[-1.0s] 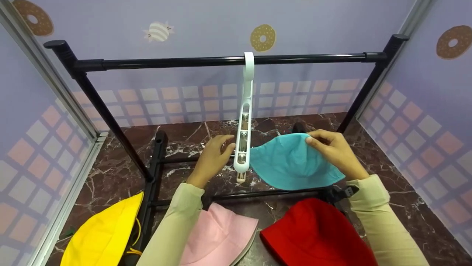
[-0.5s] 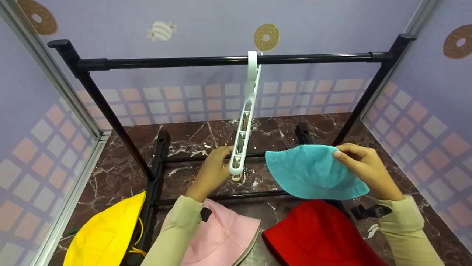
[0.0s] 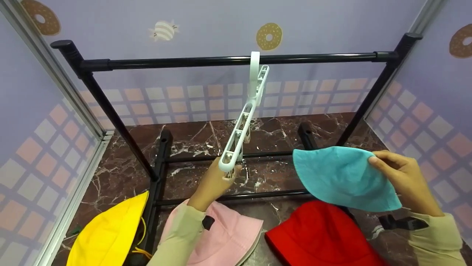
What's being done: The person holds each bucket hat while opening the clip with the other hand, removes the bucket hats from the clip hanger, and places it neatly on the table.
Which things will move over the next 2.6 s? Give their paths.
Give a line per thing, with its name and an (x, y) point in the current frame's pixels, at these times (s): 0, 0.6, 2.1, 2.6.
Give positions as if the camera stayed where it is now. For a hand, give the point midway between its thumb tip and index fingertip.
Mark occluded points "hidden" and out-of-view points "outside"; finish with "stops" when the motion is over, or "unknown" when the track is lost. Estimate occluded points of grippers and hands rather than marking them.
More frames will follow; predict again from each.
turquoise bucket hat: (344, 178) (372, 186) (379, 209) (378, 209)
left hand: (237, 161) (238, 161) (235, 176) (234, 181)
right hand: (365, 154) (396, 158) (403, 180) (401, 184)

